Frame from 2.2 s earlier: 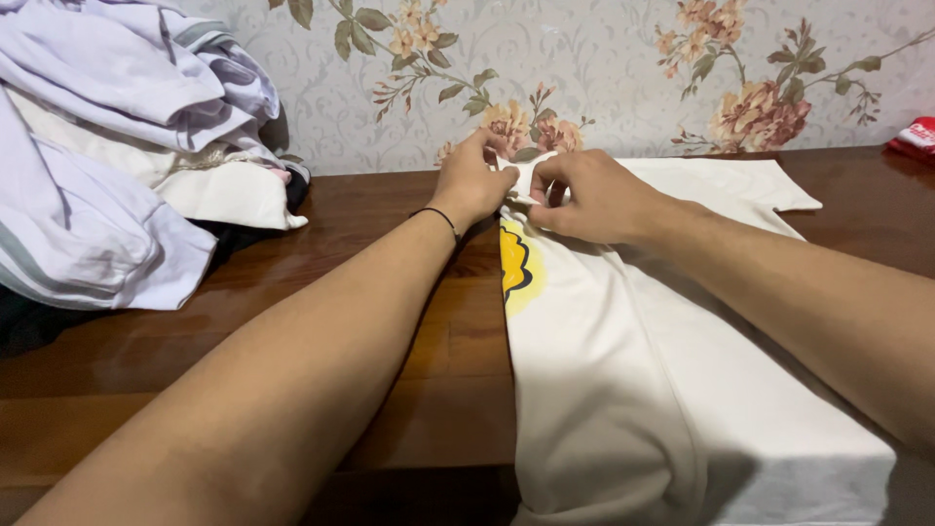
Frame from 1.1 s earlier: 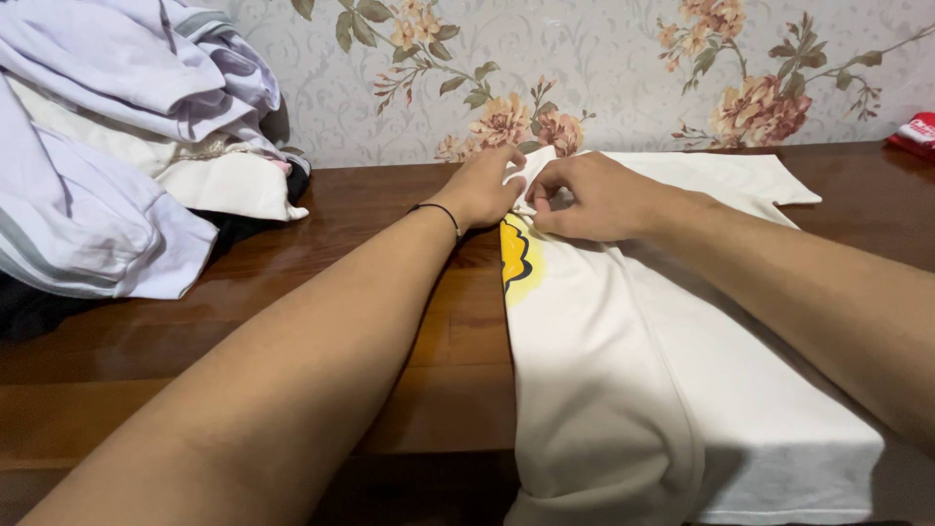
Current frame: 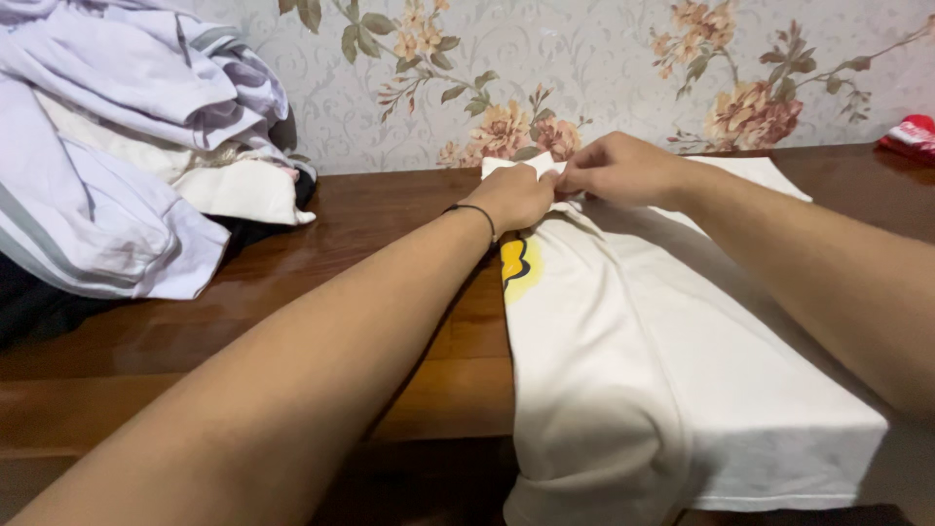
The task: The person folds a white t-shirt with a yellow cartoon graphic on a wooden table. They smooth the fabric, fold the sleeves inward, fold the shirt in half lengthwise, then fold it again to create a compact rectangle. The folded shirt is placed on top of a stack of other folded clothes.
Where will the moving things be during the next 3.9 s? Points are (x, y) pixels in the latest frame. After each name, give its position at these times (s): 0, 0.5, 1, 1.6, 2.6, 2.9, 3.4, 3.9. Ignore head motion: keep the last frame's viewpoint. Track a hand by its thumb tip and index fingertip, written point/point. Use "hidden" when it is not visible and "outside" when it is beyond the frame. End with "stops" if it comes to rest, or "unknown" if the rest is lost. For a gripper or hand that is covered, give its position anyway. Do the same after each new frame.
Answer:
white t-shirt with yellow cartoon graphic: (657, 300) (660, 279) (590, 287) (545, 298) (511, 281) (513, 283) (480, 287) (473, 302)
left hand: (551, 175)/(531, 193) (562, 179)/(519, 176) (527, 192)/(491, 182) (658, 253)/(686, 234) (771, 428)/(775, 423) (779, 417)/(783, 406) (660, 372)/(660, 363) (510, 441)/(519, 412)
right hand: (564, 182)/(560, 191) (652, 192)/(670, 168) (612, 205)/(652, 216) (606, 177)/(636, 141) (625, 174)/(634, 173) (628, 163)/(636, 170) (567, 131)/(559, 129) (491, 147)/(477, 131)

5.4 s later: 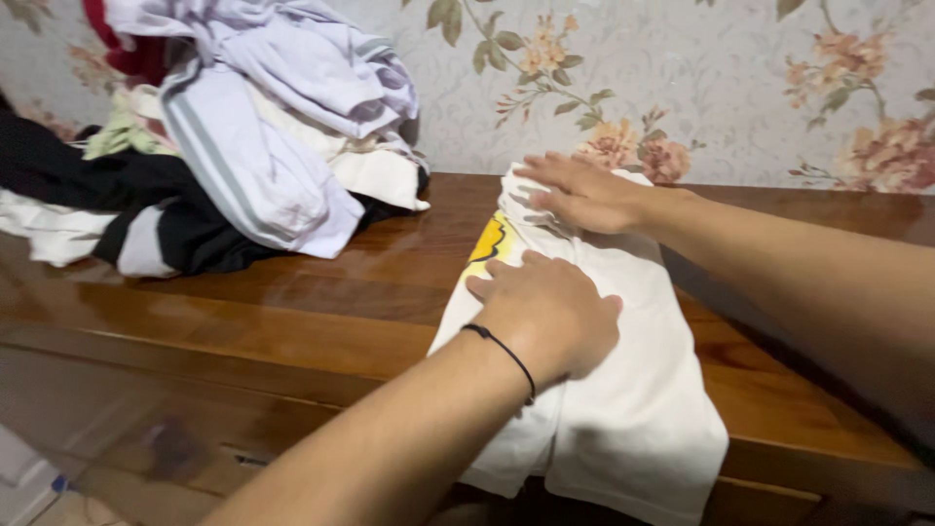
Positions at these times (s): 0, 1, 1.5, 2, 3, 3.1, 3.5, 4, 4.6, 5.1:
white t-shirt with yellow cartoon graphic: (614, 285) (728, 232) (730, 238) (732, 250) (733, 249) (728, 248) (726, 242) (714, 244) (716, 228) (713, 233)
left hand: (610, 303)/(550, 276) (659, 230)/(655, 202) (576, 184)/(570, 182) (535, 186)/(519, 183) (538, 164)/(532, 154) (603, 161)/(594, 152) (661, 224)/(646, 207) (597, 224)/(608, 210) (617, 210)/(590, 183) (571, 198)/(564, 184)
right hand: (537, 202)/(521, 173) (791, 213)/(840, 218) (690, 206)/(699, 184) (690, 226)/(692, 205) (696, 225)/(697, 216) (694, 222)/(695, 214) (698, 207)/(701, 201) (719, 234)/(705, 214) (786, 199)/(805, 189) outside

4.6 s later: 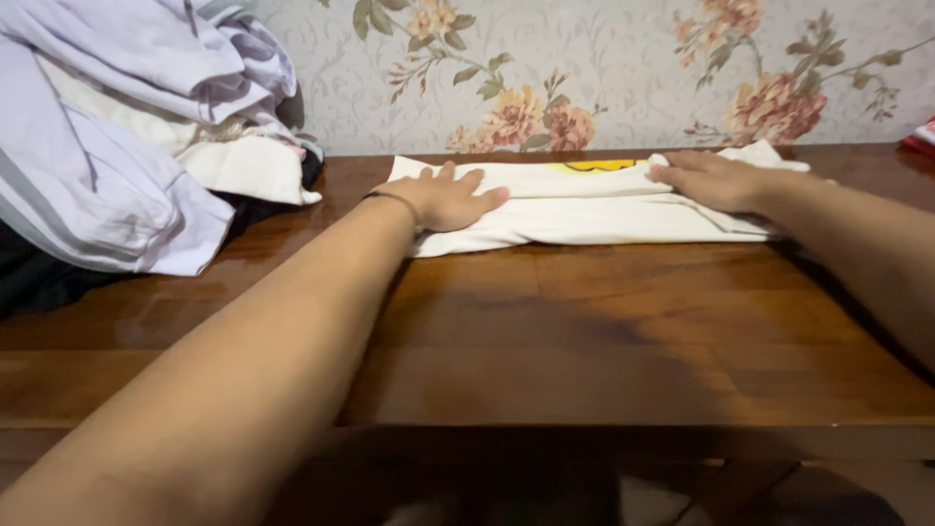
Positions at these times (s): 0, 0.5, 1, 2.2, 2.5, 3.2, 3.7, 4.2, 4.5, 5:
white t-shirt with yellow cartoon graphic: (599, 205) (597, 210) (591, 205) (595, 208) (602, 207) (630, 210) (641, 204) (570, 204) (565, 206) (583, 222)
left hand: (506, 197)/(479, 170) (461, 187)/(454, 172) (508, 198)/(488, 186) (470, 205)/(441, 175) (475, 209)/(429, 187) (496, 215)/(463, 178) (531, 188)/(499, 184) (470, 99)/(487, 154) (468, 169)/(467, 172) (453, 124)/(425, 154)
right hand: (654, 172)/(668, 160) (768, 144)/(774, 144) (715, 178)/(755, 184) (721, 163)/(760, 133) (730, 162)/(766, 134) (772, 148)/(805, 119) (686, 95)/(715, 60) (475, 156)/(495, 125) (534, 92)/(522, 116) (603, 195)/(661, 201)

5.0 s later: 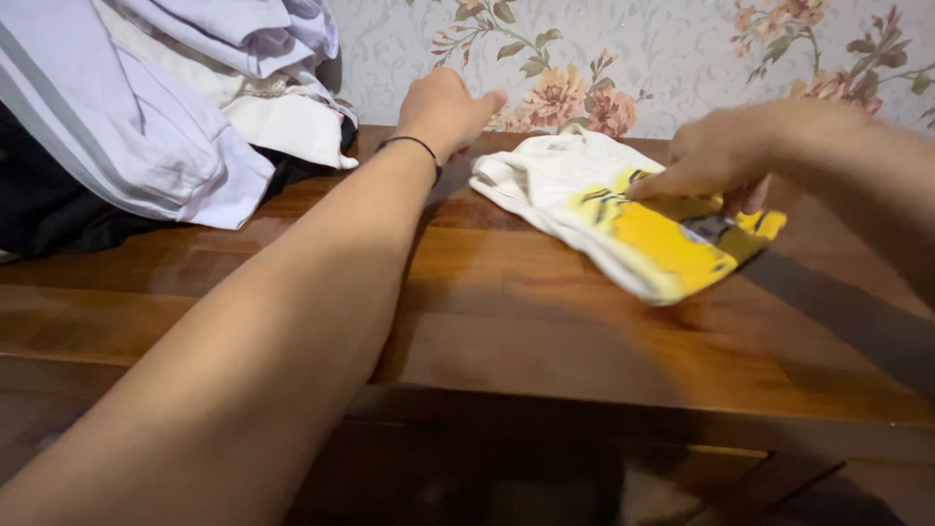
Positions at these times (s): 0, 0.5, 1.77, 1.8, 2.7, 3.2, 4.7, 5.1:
white t-shirt with yellow cartoon graphic: (621, 212) (616, 221) (589, 233) (588, 234) (551, 224) (561, 229) (573, 228) (605, 227)
left hand: (501, 98)/(467, 128) (497, 164)/(480, 184) (511, 147)/(499, 154) (511, 147)/(502, 153) (483, 157)/(486, 131) (503, 149)/(477, 143) (481, 179)/(487, 155) (493, 165)/(498, 154)
right hand: (646, 185)/(704, 197) (613, 163)/(635, 154) (634, 160)/(652, 148) (634, 160)/(653, 149) (635, 165)/(645, 157) (628, 165)/(643, 157) (565, 192)/(574, 162) (570, 208)/(576, 153)

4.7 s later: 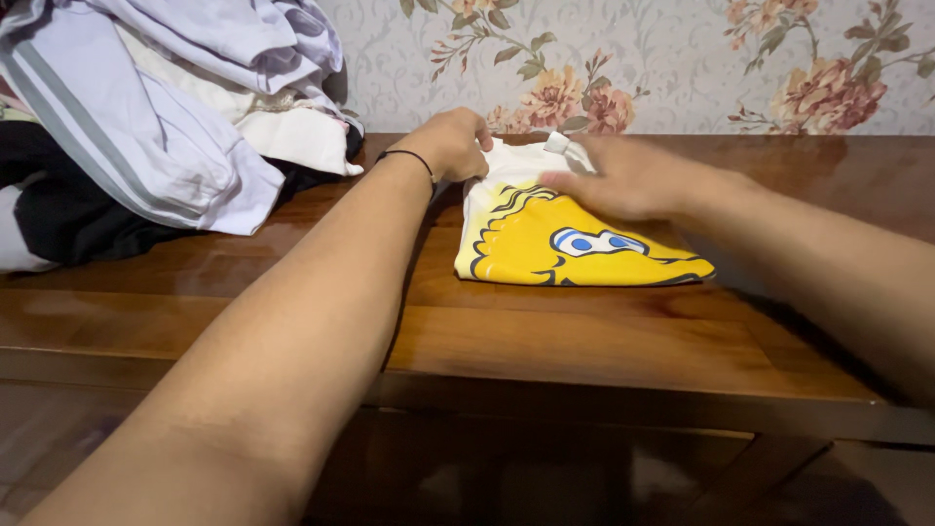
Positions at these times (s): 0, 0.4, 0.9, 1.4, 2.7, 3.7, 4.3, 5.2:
white t-shirt with yellow cartoon graphic: (570, 219) (600, 216) (607, 211) (606, 213) (605, 217) (597, 238) (593, 242) (589, 238)
left hand: (478, 175)/(483, 151) (489, 161)/(494, 149) (497, 149)/(494, 151) (492, 162)/(494, 155) (493, 152)/(494, 126) (570, 155)/(550, 145) (551, 147)/(541, 139) (486, 141)/(458, 135)
right hand: (558, 184)/(568, 154) (562, 200)/(568, 145) (508, 251)/(557, 245) (524, 247)/(555, 250) (591, 179)/(612, 155) (628, 149)/(629, 132) (616, 148)/(626, 147) (605, 146)/(622, 161)

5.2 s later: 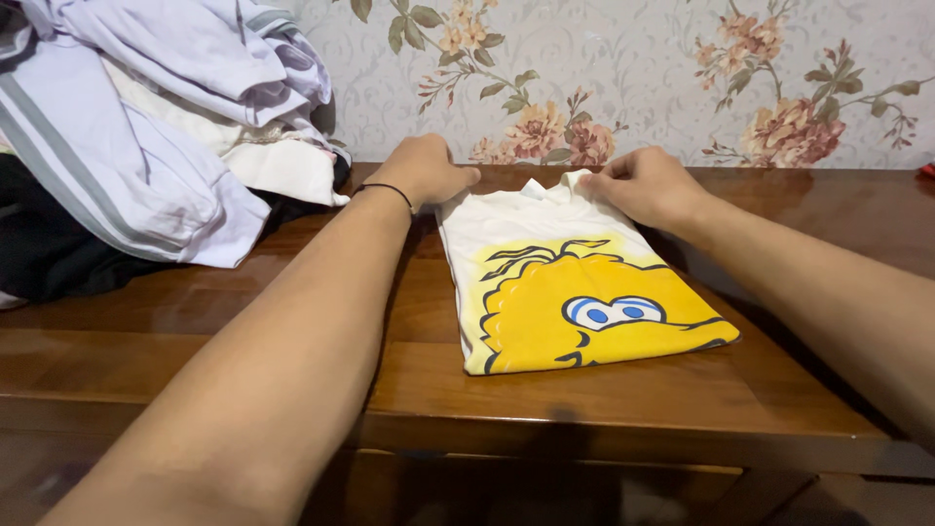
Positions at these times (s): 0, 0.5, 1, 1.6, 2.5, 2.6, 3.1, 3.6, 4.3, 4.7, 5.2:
white t-shirt with yellow cartoon graphic: (573, 273) (573, 273) (572, 275) (571, 286) (584, 270) (587, 269) (589, 265) (593, 260) (540, 232) (539, 226) (543, 212)
left hand: (472, 179)/(445, 174) (467, 171)/(448, 178) (467, 172)/(462, 173) (475, 196)/(451, 196) (486, 198)/(471, 190) (488, 196)/(474, 191) (484, 198)/(472, 189) (470, 201)/(466, 188) (463, 205)/(440, 200) (479, 216)/(458, 228) (471, 220)/(452, 238)
right hand: (586, 186)/(602, 199) (596, 190)/(609, 198) (593, 203)/(608, 206) (514, 242)/(547, 205) (499, 259)/(517, 227) (497, 253)/(531, 233) (512, 265)/(530, 265) (570, 193)/(604, 210) (600, 225)/(620, 231) (603, 249)/(635, 259) (627, 230)/(635, 256)

